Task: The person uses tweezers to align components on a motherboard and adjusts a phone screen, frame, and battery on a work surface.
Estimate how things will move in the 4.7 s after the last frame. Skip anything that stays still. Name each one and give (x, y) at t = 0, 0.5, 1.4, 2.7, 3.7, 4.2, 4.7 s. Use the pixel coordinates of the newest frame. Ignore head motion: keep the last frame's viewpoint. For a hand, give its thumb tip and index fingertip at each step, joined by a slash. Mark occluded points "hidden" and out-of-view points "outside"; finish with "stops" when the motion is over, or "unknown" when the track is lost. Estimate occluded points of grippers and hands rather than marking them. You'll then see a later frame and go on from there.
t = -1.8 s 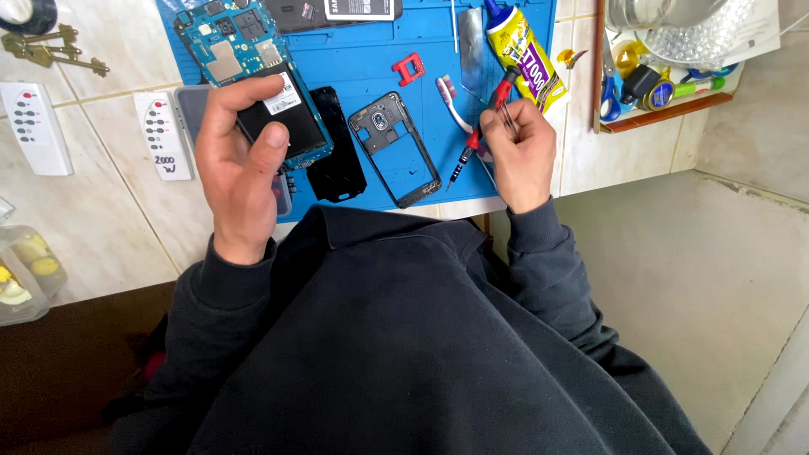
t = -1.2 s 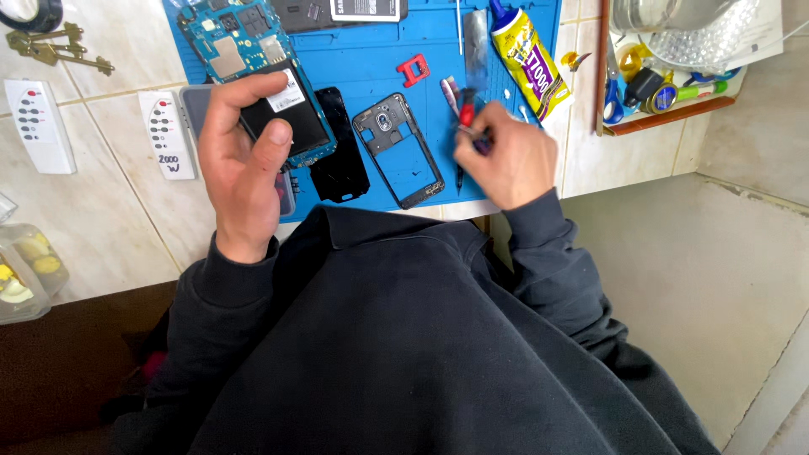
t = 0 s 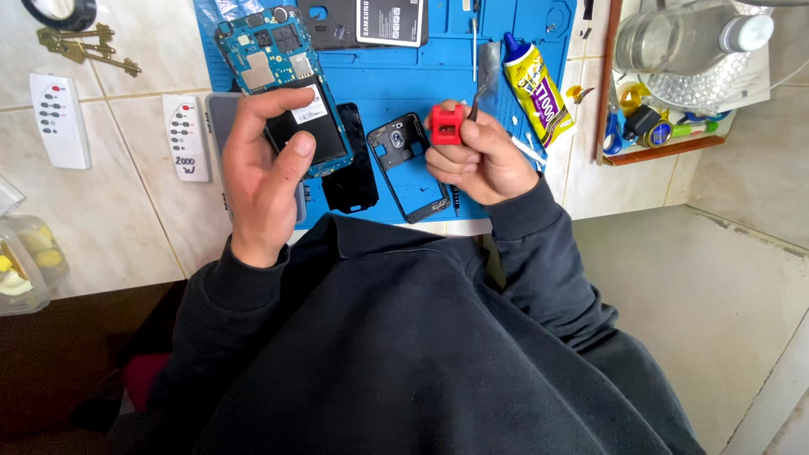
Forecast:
phone body with blue motherboard: (284, 91) (289, 91) (281, 92) (450, 144) (463, 124) (478, 115) (486, 113)
metal tweezers: (475, 106) (461, 110) (435, 95) (499, 164) (513, 144) (526, 142) (533, 144)
red magnetizer block: (446, 125) (443, 104) (415, 90) stops
phone screen panel: (349, 159) (349, 159) (349, 159) (358, 158) (290, 145) (335, 147) (336, 140)
left hand: (306, 134)/(307, 98) (310, 135)/(307, 93) (303, 134)/(302, 99) (356, 205)/(370, 114) (316, 193)/(326, 204) (366, 188)/(362, 204) (350, 183)/(362, 183)
right hand: (465, 128)/(433, 131) (466, 102)/(426, 118) (413, 98)/(428, 77) (473, 162)/(473, 171) (487, 145)/(485, 155) (499, 141)/(498, 150) (506, 140)/(504, 150)

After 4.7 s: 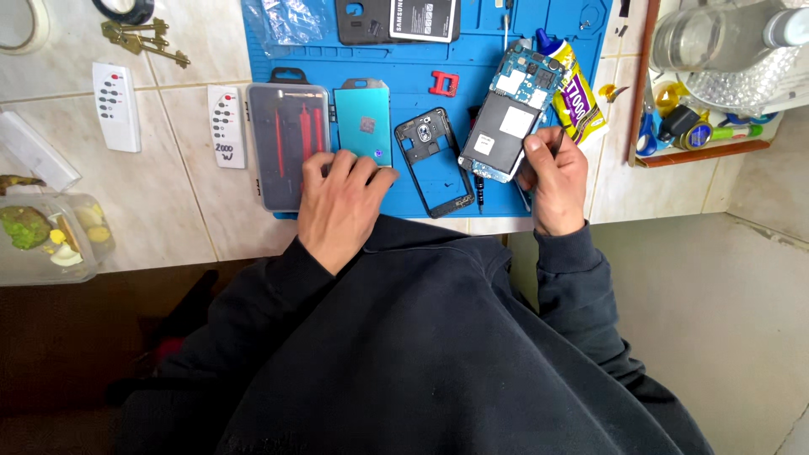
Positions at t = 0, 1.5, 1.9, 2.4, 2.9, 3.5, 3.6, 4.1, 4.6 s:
phone body with blue motherboard: (512, 111) (483, 132) (450, 161) (395, 142) (373, 123) (368, 121) (365, 119) (361, 117) (368, 120)
metal tweezers: (559, 143) (536, 153) (518, 183) (503, 110) (487, 74) (484, 73) (486, 74) (510, 136) (493, 185)
dark phone midframe: (434, 162) (379, 139) (379, 133) (379, 133) hidden hidden hidden hidden hidden
left hand: (375, 176)/(386, 176) (373, 209)/(406, 117) (428, 200)/(463, 138) (408, 146)/(423, 120) (392, 135)/(404, 109) (380, 131)/(400, 104) (378, 133)/(398, 102) (374, 130)/(395, 97) (397, 161)/(403, 106)
right hand: (531, 138)/(529, 148) (506, 155)/(507, 166) (482, 189)/(485, 191) (514, 112)/(510, 111) (481, 75)/(485, 71) (481, 72)/(484, 72) (485, 73)/(486, 71) (503, 136)/(505, 132) (491, 188)/(495, 181)

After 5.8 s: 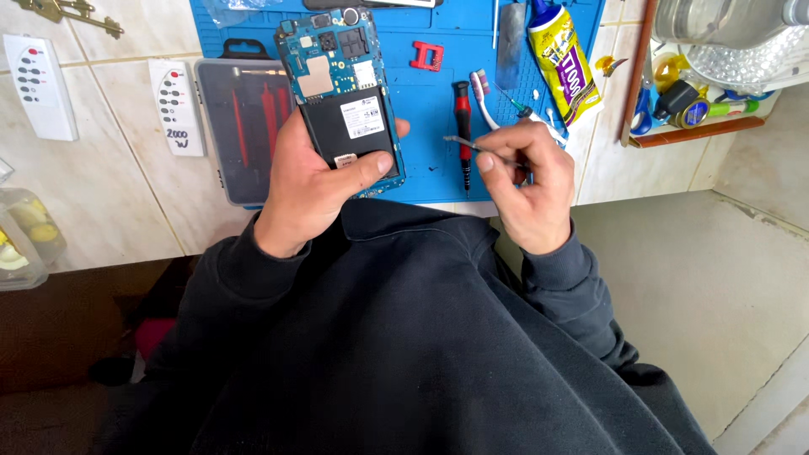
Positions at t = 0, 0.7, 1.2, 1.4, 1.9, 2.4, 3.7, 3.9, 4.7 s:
phone body with blue motherboard: (341, 101) (340, 98) (332, 98) (333, 98) (341, 100) (330, 98) (326, 86) (325, 87) (263, 85)
metal tweezers: (487, 152) (482, 53) (470, 43) (470, 43) (474, 40) (472, 41) (473, 38) (472, 42) (458, 126)
left hand: (393, 155)/(382, 111) (385, 148)/(376, 102) (378, 145)/(366, 96) (377, 146)/(366, 97) (381, 145)/(376, 99) (373, 143)/(365, 96) (369, 134)/(362, 88) (369, 136)/(357, 85) (325, 128)/(296, 74)
right hand: (483, 154)/(487, 148) (480, 54)/(483, 53) (462, 42)/(470, 38) (466, 41)/(473, 42) (469, 43)/(476, 37) (470, 44)/(474, 43) (468, 41)/(475, 35) (466, 44)/(471, 37) (455, 128)/(455, 124)

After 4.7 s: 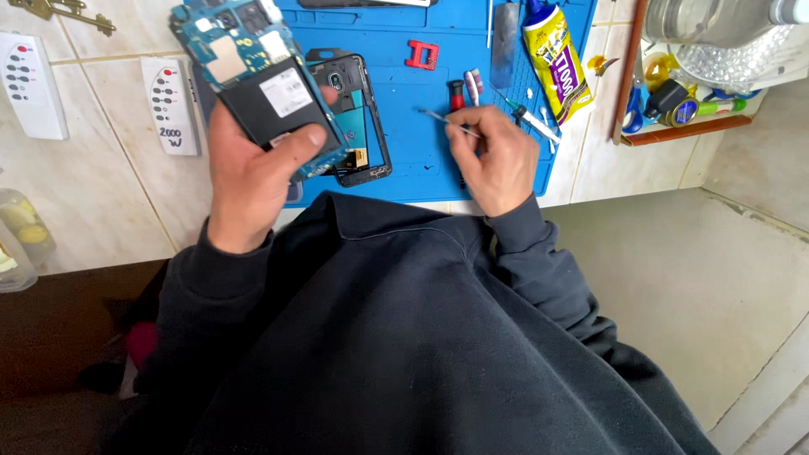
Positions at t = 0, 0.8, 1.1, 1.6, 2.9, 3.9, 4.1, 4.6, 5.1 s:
phone body with blue motherboard: (263, 83) (253, 88) (261, 87) (283, 89) (386, 124) (376, 129) (364, 122) (393, 146) (362, 128)
metal tweezers: (455, 125) (459, 130) (447, 144) (454, 149) (446, 136) hidden hidden hidden hidden
left hand: (325, 126)/(296, 72) (317, 129)/(283, 75) (324, 131)/(295, 77) (339, 134)/(316, 81) (421, 168)/(409, 119) (404, 171)/(396, 118) (398, 169)/(390, 116) (411, 188)/(417, 146) (398, 178)/(392, 124)
right hand: (453, 128)/(453, 123) (446, 146)/(465, 132) (462, 148)/(461, 151) (460, 154)/(464, 146) (460, 139)/(459, 141) (424, 131)/(426, 145) (428, 136)/(422, 133) (436, 126)/(440, 126) (426, 124)/(429, 119)

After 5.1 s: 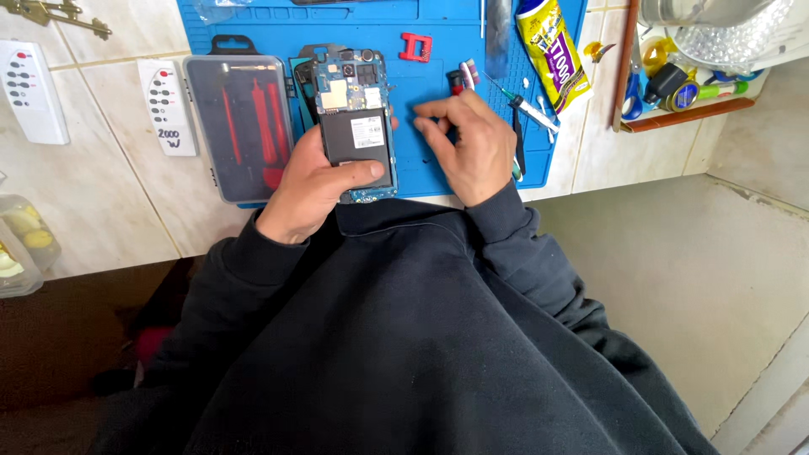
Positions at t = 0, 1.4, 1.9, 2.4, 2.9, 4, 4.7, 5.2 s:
phone body with blue motherboard: (354, 123) (312, 108) (288, 93) (316, 108) (414, 142) (321, 94) (301, 84) (358, 101)
dark phone midframe: (307, 88) (307, 88) (307, 88) (307, 88) (307, 88) hidden (404, 104) (387, 107)
left hand: (392, 171)/(384, 117) (355, 156)/(336, 108) (330, 144)/(311, 98) (352, 158)/(332, 107) (412, 171)/(415, 131) (326, 138)/(327, 95) (307, 128)/(304, 94) (354, 143)/(358, 103)
right hand: (419, 117)/(422, 112) (439, 119)/(439, 123) (433, 125)/(452, 148) (430, 147)/(443, 170) (439, 142)/(437, 163) (397, 138)/(407, 138) (456, 146)/(460, 101) (434, 158)/(443, 110)

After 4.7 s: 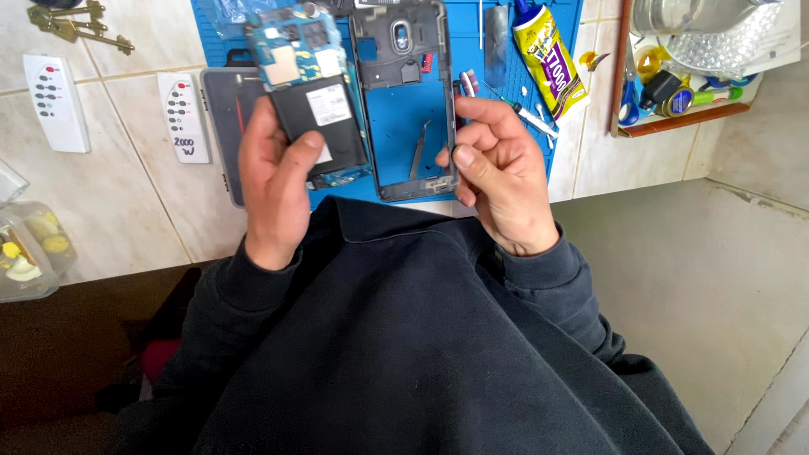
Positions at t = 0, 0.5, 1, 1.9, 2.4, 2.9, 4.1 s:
phone body with blue motherboard: (310, 92) (362, 107) (357, 108) (352, 101) (352, 102) (292, 82) (330, 92)
dark phone midframe: (404, 101) (389, 105) (389, 108) (468, 88) (445, 93) (375, 133) (385, 134)
left hand: (315, 132)/(312, 102) (358, 147)/(362, 109) (355, 145)/(361, 112) (349, 141)/(354, 106) (351, 144)/(354, 110) (302, 124)/(285, 71) (332, 136)/(327, 93)
right hand: (456, 149)/(459, 107) (435, 160)/(443, 115) (430, 169)/(445, 114) (510, 142)/(524, 84) (487, 150)/(498, 91) (398, 173)/(406, 157) (429, 122)/(433, 125)

